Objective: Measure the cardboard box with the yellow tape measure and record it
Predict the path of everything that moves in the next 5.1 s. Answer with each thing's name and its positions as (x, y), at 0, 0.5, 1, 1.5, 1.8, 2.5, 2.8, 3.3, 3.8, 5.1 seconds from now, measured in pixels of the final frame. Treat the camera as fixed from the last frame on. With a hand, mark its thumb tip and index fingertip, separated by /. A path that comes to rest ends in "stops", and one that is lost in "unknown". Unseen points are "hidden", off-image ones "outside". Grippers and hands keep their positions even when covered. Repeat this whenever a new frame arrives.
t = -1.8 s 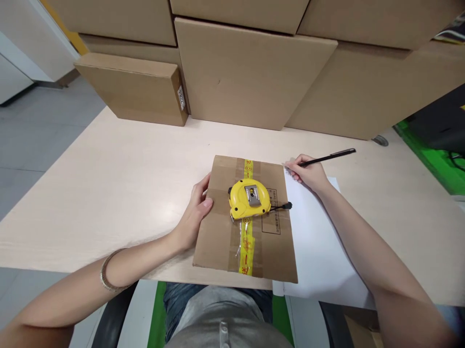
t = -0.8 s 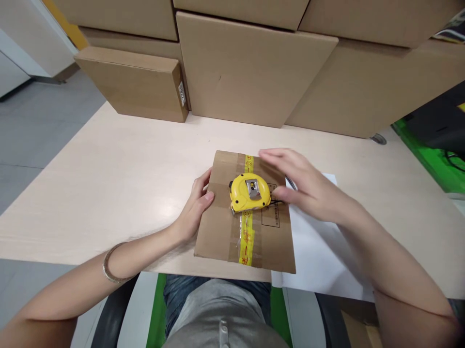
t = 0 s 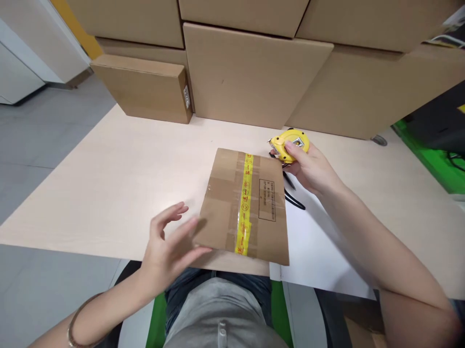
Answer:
small cardboard box with yellow tape: (243, 205) (248, 194) (245, 202) (244, 203) (244, 203) (244, 203) (244, 203) (244, 203) (244, 203) (249, 184)
yellow tape measure: (290, 145) (381, 204) (276, 191) (203, 182) (263, 191) (329, 197) (329, 196) (294, 189) (206, 198) hidden
left hand: (201, 242)/(192, 217) (175, 184)/(190, 159) (202, 208)/(199, 163) (196, 207)/(179, 172) (196, 204)/(190, 184) (190, 204)/(205, 194) (191, 204)/(206, 190) (194, 204)/(195, 185) (201, 211)/(193, 162) (201, 222)/(202, 160)
right hand: (282, 139)/(280, 140) (363, 200)/(358, 184) unknown

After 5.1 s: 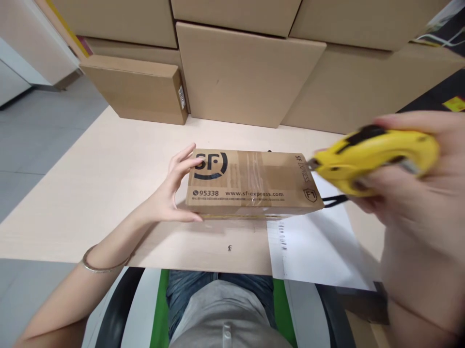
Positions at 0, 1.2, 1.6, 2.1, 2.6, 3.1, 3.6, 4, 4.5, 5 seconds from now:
small cardboard box with yellow tape: (250, 184) (251, 182) (252, 182) (252, 183) (237, 188) (256, 210) (254, 214) (254, 210) (254, 210) (246, 209)
yellow tape measure: hidden (348, 168) (351, 171) (352, 161) (292, 138) (273, 148) (237, 151) (283, 149) (306, 154) (292, 143)
left hand: (202, 223)/(202, 161) (201, 219)/(190, 172) (201, 218)/(191, 171) (202, 222)/(188, 171) (207, 244)/(199, 183) (218, 235)/(207, 162) (223, 214)/(213, 146) (223, 211)/(225, 163) (221, 210)/(225, 165) (215, 207)/(209, 146)

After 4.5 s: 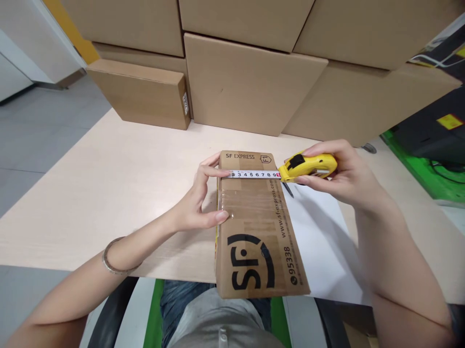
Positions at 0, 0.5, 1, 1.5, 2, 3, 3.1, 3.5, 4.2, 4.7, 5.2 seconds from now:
small cardboard box with yellow tape: (257, 222) (250, 222) (237, 215) stops
yellow tape measure: (309, 167) (297, 158) (252, 180) (242, 200) stops
black pen: (287, 188) (287, 188) (287, 188) (287, 188) (284, 171) (321, 171) (321, 169) (320, 171) (319, 170) (319, 170) (321, 166)
left hand: (224, 222)/(229, 176) (218, 218)/(214, 156) (202, 188)/(211, 175) (208, 205)/(209, 174) (208, 203)/(208, 173) (207, 201)/(209, 174) (208, 202)/(210, 173) (208, 202)/(209, 174) stops
right hand: (295, 183)/(300, 157) (287, 172)/(293, 141) (248, 176)/(244, 162) (280, 152)/(278, 162) (284, 176)/(292, 187) (281, 173)/(296, 173) (281, 174)/(297, 174) (281, 171)/(296, 174) (281, 173)/(295, 175) (281, 172)/(294, 175) (285, 168)/(297, 175)

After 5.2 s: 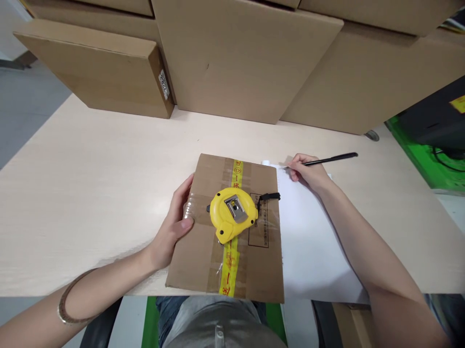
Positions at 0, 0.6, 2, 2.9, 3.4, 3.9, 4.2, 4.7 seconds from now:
small cardboard box with yellow tape: (231, 227) (231, 227) (231, 212) (243, 233) (241, 242) (240, 231) stops
yellow tape measure: (233, 213) (233, 213) (329, 181) (454, 240) (201, 213) (332, 214) (336, 212) (343, 205)
black pen: (323, 160) (282, 197) (272, 175) stops
left hand: (193, 219)/(194, 177) (195, 218)/(196, 176) (176, 237)/(156, 195) (188, 231)/(184, 169) (186, 233)/(182, 188) (187, 231)/(205, 211) (187, 229)/(205, 209) (181, 228)/(175, 168)
right hand: (282, 163)/(296, 170) (277, 192)/(295, 209) (324, 178)/(311, 170) (336, 238)/(348, 175) (193, 229)/(181, 207) (311, 224)/(324, 200) (313, 223)/(331, 200) (320, 218)/(325, 187)

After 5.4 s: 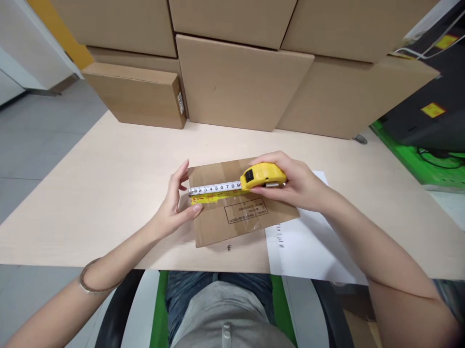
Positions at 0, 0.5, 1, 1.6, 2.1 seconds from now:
small cardboard box with yellow tape: (241, 201) (230, 205) (248, 216) (253, 218) (239, 192)
yellow tape measure: (264, 177) (258, 168) (259, 158) (274, 174) (303, 165)
left hand: (199, 207)/(185, 162) (208, 240)/(201, 190) (223, 208)/(219, 161) (212, 190)/(220, 182) (228, 176)/(223, 140)
right hand: (252, 193)/(248, 169) (243, 186)/(244, 157) (248, 168)/(253, 149) (265, 172)/(274, 159) (305, 162)/(309, 156)

